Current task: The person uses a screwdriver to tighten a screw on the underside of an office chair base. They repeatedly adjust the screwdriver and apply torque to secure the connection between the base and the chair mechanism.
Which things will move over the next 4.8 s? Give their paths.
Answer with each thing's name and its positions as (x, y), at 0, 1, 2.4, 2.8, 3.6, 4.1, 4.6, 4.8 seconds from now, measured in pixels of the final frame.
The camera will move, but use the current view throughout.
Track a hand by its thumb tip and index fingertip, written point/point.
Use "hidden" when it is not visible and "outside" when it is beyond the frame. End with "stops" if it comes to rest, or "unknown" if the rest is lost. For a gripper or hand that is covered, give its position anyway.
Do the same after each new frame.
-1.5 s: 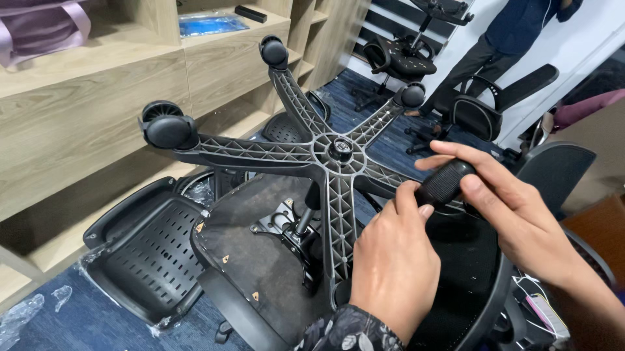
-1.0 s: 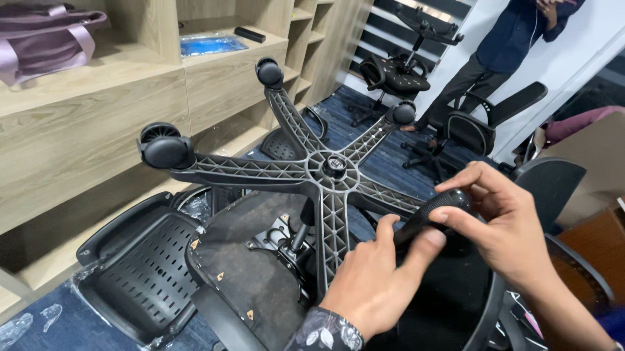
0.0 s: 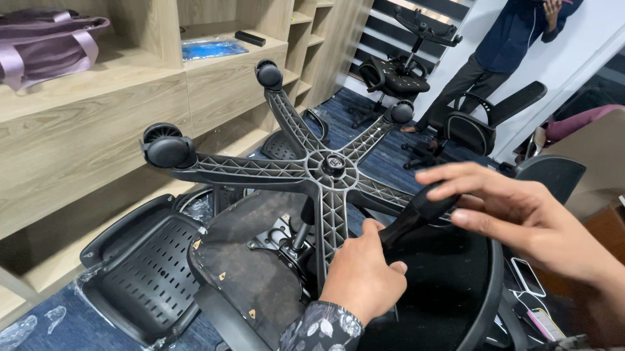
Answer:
left hand: (400, 267)/(377, 236) (405, 271)/(375, 246) (407, 267)/(375, 247) (406, 267)/(378, 247) (402, 271)/(378, 255) (406, 267)/(379, 248) stops
right hand: (455, 220)/(430, 202) (424, 197)/(439, 189) (447, 217)/(424, 193) (421, 193)/(432, 192) (440, 231)/(420, 198) (411, 191)/(425, 190) (415, 200)/(422, 186) (418, 198)/(432, 200)

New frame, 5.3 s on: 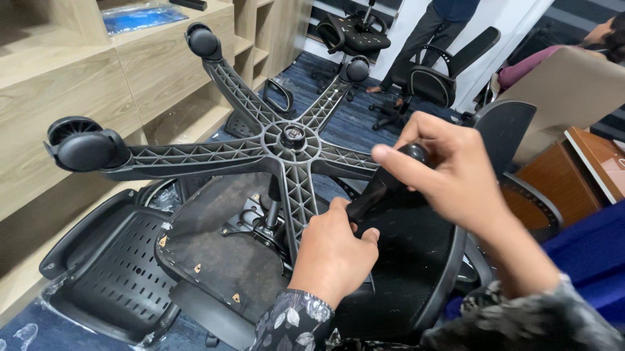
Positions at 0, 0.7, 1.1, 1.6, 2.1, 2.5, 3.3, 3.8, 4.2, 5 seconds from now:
right hand: (381, 154)/(396, 154) (406, 184)/(394, 164) (375, 173)/(379, 151) (386, 149)/(401, 148) (405, 179)/(387, 147) (380, 170)/(393, 150) (382, 166)/(391, 144) (408, 176)/(386, 154) (379, 177)/(389, 142) (370, 196)/(368, 138)

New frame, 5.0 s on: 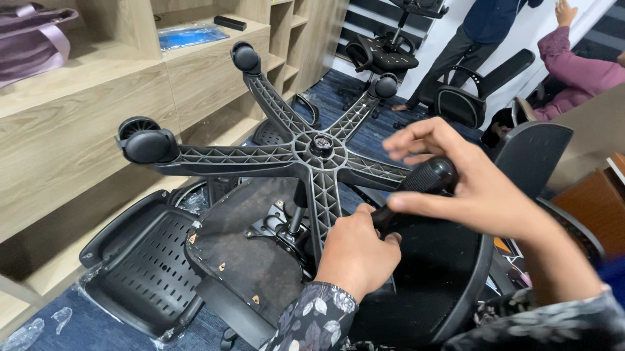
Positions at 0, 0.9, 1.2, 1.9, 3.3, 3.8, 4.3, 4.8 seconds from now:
black-handled screwdriver: (403, 197) (400, 200) (401, 202) (400, 196) (401, 195) (404, 201) (401, 193) (398, 186)
left hand: (396, 238)/(375, 229) (395, 236)/(376, 229) (395, 235)/(376, 224) (398, 239)/(370, 222) (399, 238)/(375, 229) (399, 236)/(376, 228) (399, 235)/(376, 219) (389, 211)/(371, 199)
right hand: (393, 201)/(393, 147) (406, 200)/(407, 158) (437, 206)/(427, 202) (393, 176)/(404, 162) (432, 180)/(421, 166) (438, 205)/(416, 171) (414, 177)/(428, 174) (433, 186)/(417, 134)

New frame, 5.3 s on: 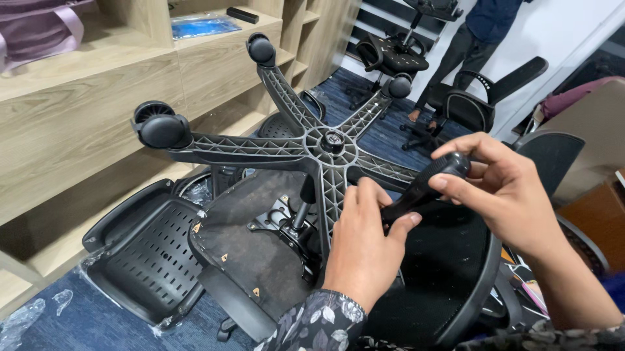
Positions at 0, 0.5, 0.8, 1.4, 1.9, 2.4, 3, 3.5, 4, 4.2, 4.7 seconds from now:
black-handled screwdriver: (414, 193) (407, 184) (407, 189) (402, 184) (405, 183) (410, 186) (408, 190) (414, 174) (423, 193) stops
left hand: (416, 218)/(383, 203) (387, 199)/(382, 183) (418, 205)/(388, 194) (394, 205)/(383, 185) (390, 215)/(391, 187) (397, 216)/(389, 188) (404, 216)/(385, 177) (391, 194)/(399, 163) (411, 221)/(389, 201) (401, 223)/(389, 211) (385, 219)/(388, 194)
right hand: (438, 181)/(438, 154) (442, 178)/(421, 144) (434, 178)/(433, 153) (432, 183)/(421, 137) (417, 190)/(419, 140) (415, 175)/(423, 143) (423, 170)/(434, 145) (444, 177)/(451, 120) (419, 179)/(449, 155) (421, 180)/(428, 175) (414, 217)/(397, 195)

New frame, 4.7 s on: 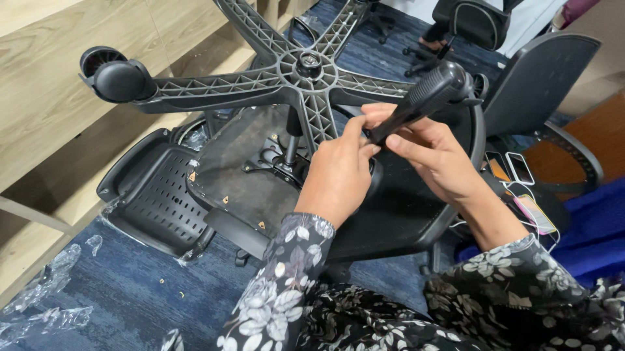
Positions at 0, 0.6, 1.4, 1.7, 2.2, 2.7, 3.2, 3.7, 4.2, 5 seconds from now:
black-handled screwdriver: (400, 115) (406, 119) (407, 126) (404, 130) (411, 132) (408, 132) (411, 130) (411, 130) (416, 129) (419, 129)
left hand: (365, 146)/(368, 121) (380, 149)/(375, 140) (357, 144)/(358, 138) (358, 148)/(365, 150) (370, 149)/(364, 155) (374, 145)/(365, 153) (373, 148)/(363, 153) (370, 145)/(361, 151) (371, 144)/(366, 149) (372, 147)/(364, 154)
right hand: (392, 142)/(376, 121) (385, 157)/(380, 121) (393, 155)/(366, 137) (378, 165)/(380, 140) (407, 162)/(383, 136) (386, 166)/(388, 134) (392, 161)/(387, 134) (407, 159)/(384, 132) (391, 170)/(387, 131) (406, 160)/(387, 124)

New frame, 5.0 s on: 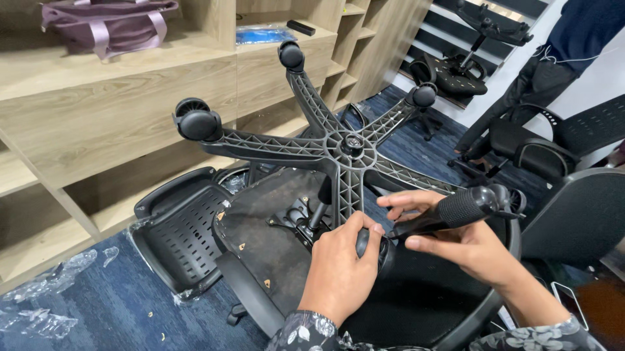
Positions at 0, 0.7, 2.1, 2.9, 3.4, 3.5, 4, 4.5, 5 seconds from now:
black-handled screwdriver: (428, 221) (423, 203) (410, 189) (420, 179) (404, 155) (400, 159) (401, 153) (400, 152) (386, 158)
left hand: (379, 226)/(372, 232) (375, 230)/(375, 230) (360, 230)/(356, 232) (370, 274)/(332, 232) (368, 286)/(341, 227) (369, 285)/(344, 226) (375, 227)/(382, 215) (375, 219)/(384, 208) (363, 226)/(366, 219)
right hand: (411, 248)/(399, 210) (403, 227)/(396, 197) (404, 211)/(399, 182) (411, 191)/(405, 182) (414, 167)/(395, 145) (401, 174)/(381, 146) (405, 178)/(380, 133) (396, 175)/(388, 128) (379, 175)/(382, 140)

